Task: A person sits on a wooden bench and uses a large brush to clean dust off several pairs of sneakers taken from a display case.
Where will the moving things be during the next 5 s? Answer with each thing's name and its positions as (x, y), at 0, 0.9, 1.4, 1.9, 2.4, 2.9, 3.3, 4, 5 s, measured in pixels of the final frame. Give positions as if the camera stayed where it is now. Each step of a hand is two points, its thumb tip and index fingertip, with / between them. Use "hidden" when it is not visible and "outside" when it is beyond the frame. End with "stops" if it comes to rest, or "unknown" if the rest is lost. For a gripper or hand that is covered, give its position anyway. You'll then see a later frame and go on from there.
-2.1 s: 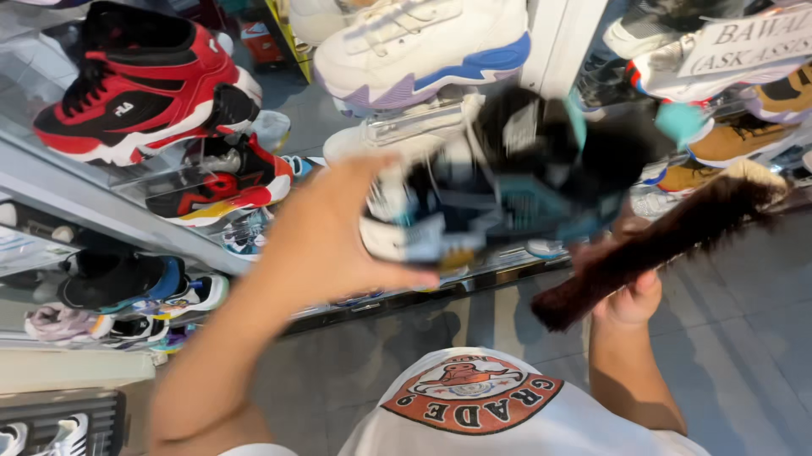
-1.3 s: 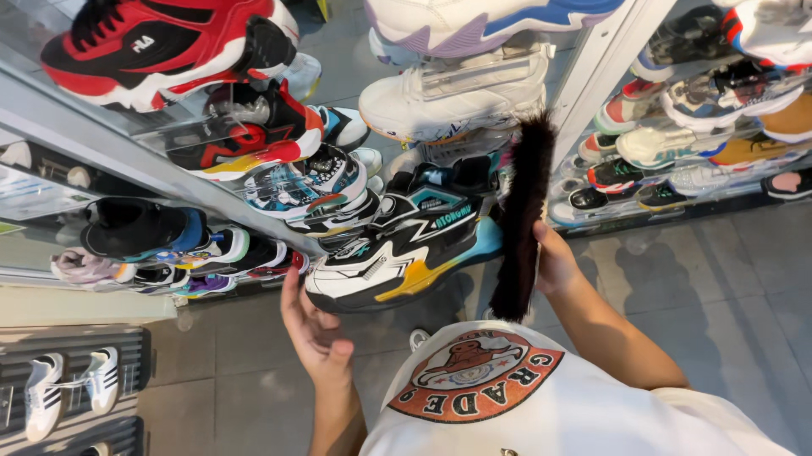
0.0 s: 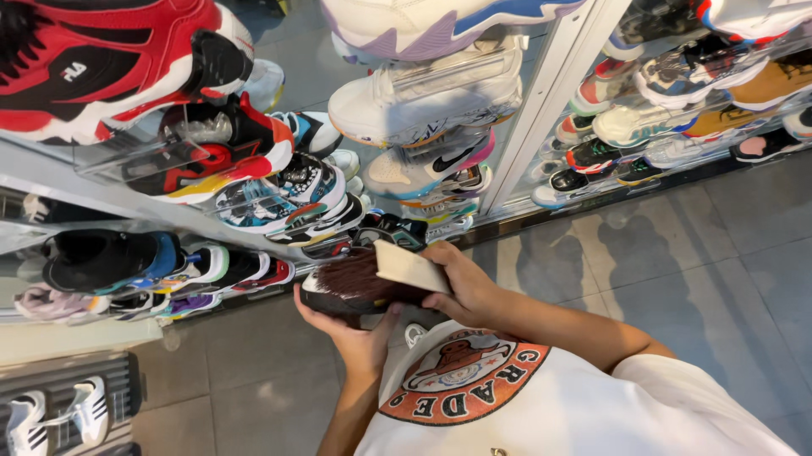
black, white and teal high-top sneaker: (362, 266) (351, 279) (319, 286) (334, 280) (338, 283) (295, 300) (343, 280) (297, 301) (313, 298)
large dusting brush with dark bristles: (387, 270) (434, 238) (416, 270) (375, 305) (405, 279) (407, 278) (381, 310) (462, 246) (481, 270)
left hand: (395, 308)/(301, 293) (412, 304)/(286, 292) (370, 313)/(243, 327) (389, 311)/(276, 303) (397, 320)/(275, 308) (340, 334)/(229, 364) (382, 322)/(272, 335) (301, 374)/(237, 345) (258, 383)/(244, 330)
right hand: (430, 308)/(419, 264) (474, 292)/(470, 226) (452, 286)/(442, 255) (422, 317)/(408, 279) (446, 300)/(433, 263) (450, 297)/(439, 265) (430, 321)/(416, 280) (497, 268)/(492, 234) (513, 291)/(508, 255)

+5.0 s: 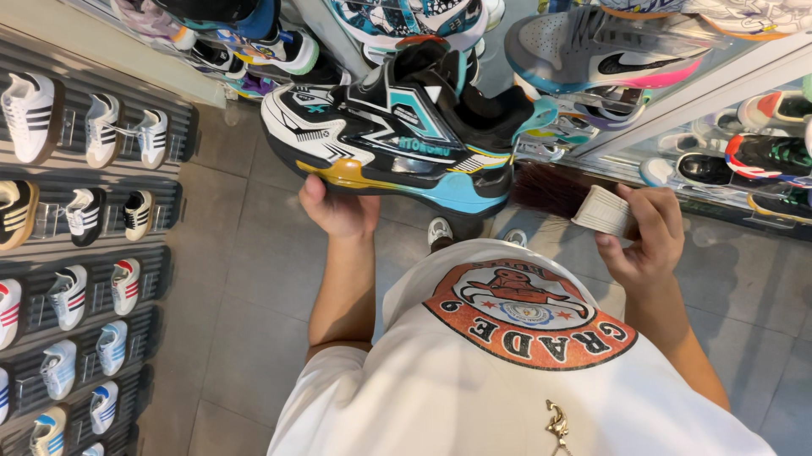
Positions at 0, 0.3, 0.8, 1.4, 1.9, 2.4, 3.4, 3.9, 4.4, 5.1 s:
black, white and teal high-top sneaker: (400, 133) (435, 147) (463, 181) (486, 210) (429, 156) (458, 186) (371, 123) (388, 159) (421, 159) (391, 148)
large dusting brush with dark bristles: (584, 203) (557, 199) (534, 175) (549, 183) (522, 183) (495, 166) (531, 164) (523, 187) (484, 194) (489, 193)
left hand: (314, 186)/(319, 127) (424, 224)/(394, 154) (499, 239)/(414, 159) (497, 248)/(477, 171) (458, 213)/(391, 134) (485, 218)/(435, 136) (317, 174)/(316, 139) (334, 145)/(376, 121) (351, 142)/(392, 120) (358, 143)/(399, 124)
right hand: (605, 243)/(625, 203) (582, 241)/(600, 196) (562, 223)/(581, 175) (577, 242)/(600, 176) (554, 227)/(568, 189) (522, 216)/(546, 173) (554, 210)/(571, 173) (549, 225)/(566, 180) (526, 215)/(529, 175) (525, 221)/(527, 181)

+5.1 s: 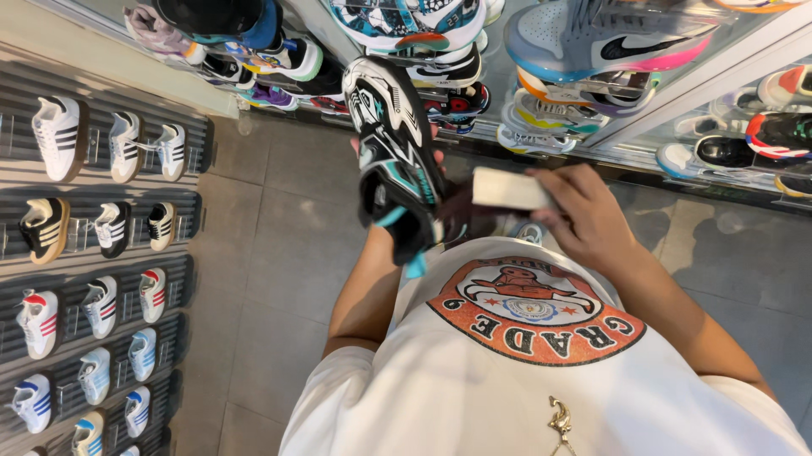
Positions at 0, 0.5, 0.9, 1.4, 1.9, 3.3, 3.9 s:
black, white and teal high-top sneaker: (396, 155) (400, 162) (388, 170) (406, 165) (460, 190) (391, 122) (362, 131)
large dusting brush with dark bristles: (495, 194) (483, 156) (505, 186) (490, 166) (487, 119) (527, 152) (511, 178)
left hand: (363, 151)/(403, 130) (355, 158)/(383, 139) (343, 171)/(362, 167) (364, 165)/(367, 130) (442, 167)/(436, 130) (339, 129)/(341, 113) (302, 136)/(341, 121)
right hand: (533, 221)/(534, 180) (515, 200)/(523, 153) (534, 221)/(532, 178) (513, 208)/(524, 162) (521, 175)/(545, 110) (560, 200)/(579, 143) (540, 220)/(548, 175)

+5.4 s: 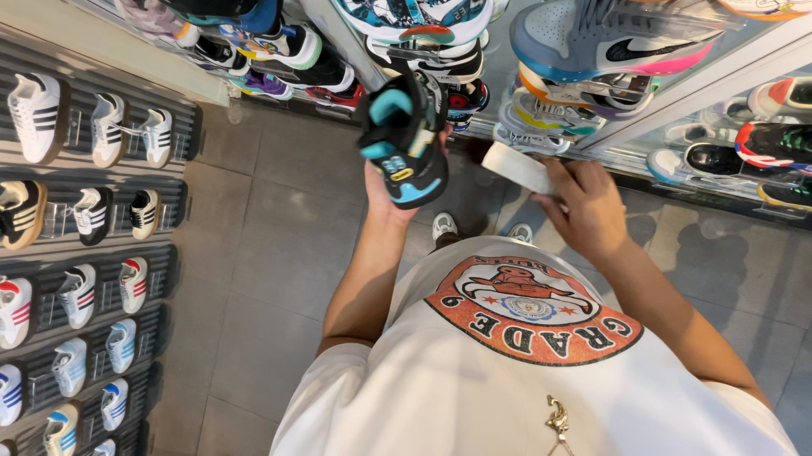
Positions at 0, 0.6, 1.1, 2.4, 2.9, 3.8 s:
black, white and teal high-top sneaker: (406, 137) (408, 137) (408, 134) (408, 122) (400, 122) (427, 134)
large dusting brush with dark bristles: (510, 167) (508, 161) (511, 180) (499, 160) (487, 158) (519, 155)
left hand: (394, 136)/(429, 119) (399, 123)/(448, 108) (386, 133)/(432, 122) (372, 134)/(413, 134) (359, 130)/(401, 125) (392, 131)/(427, 131)
right hand: (536, 203)/(548, 167) (537, 202)/(547, 162) (538, 221)/(547, 178) (525, 185)/(523, 150) (509, 183)/(505, 150) (539, 189)/(558, 154)

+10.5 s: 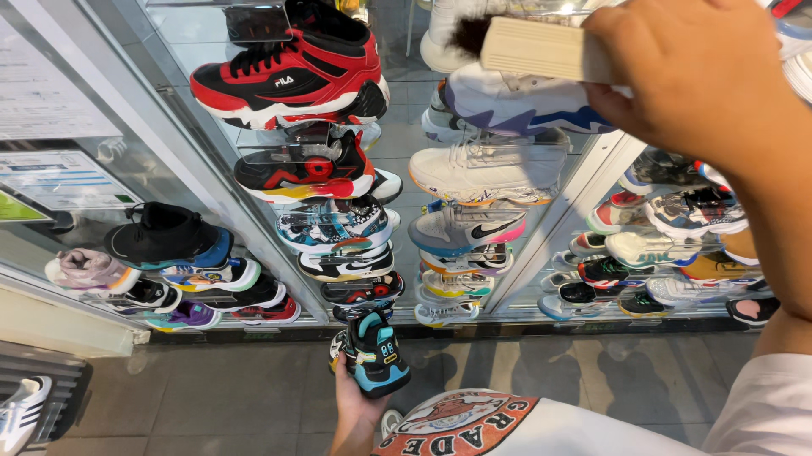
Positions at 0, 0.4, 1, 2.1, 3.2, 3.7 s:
black, white and teal high-top sneaker: (370, 352) (374, 348) (372, 351) (364, 354) (363, 335) (387, 262)
large dusting brush with dark bristles: (533, 46) (551, 38) (577, 28) outside (531, 252) (554, 313)
left hand: (345, 360)/(369, 348) (348, 357)/(373, 346) (346, 357)/(370, 346) (340, 363)/(363, 348) (343, 342)/(357, 327) (411, 298)/(387, 279)

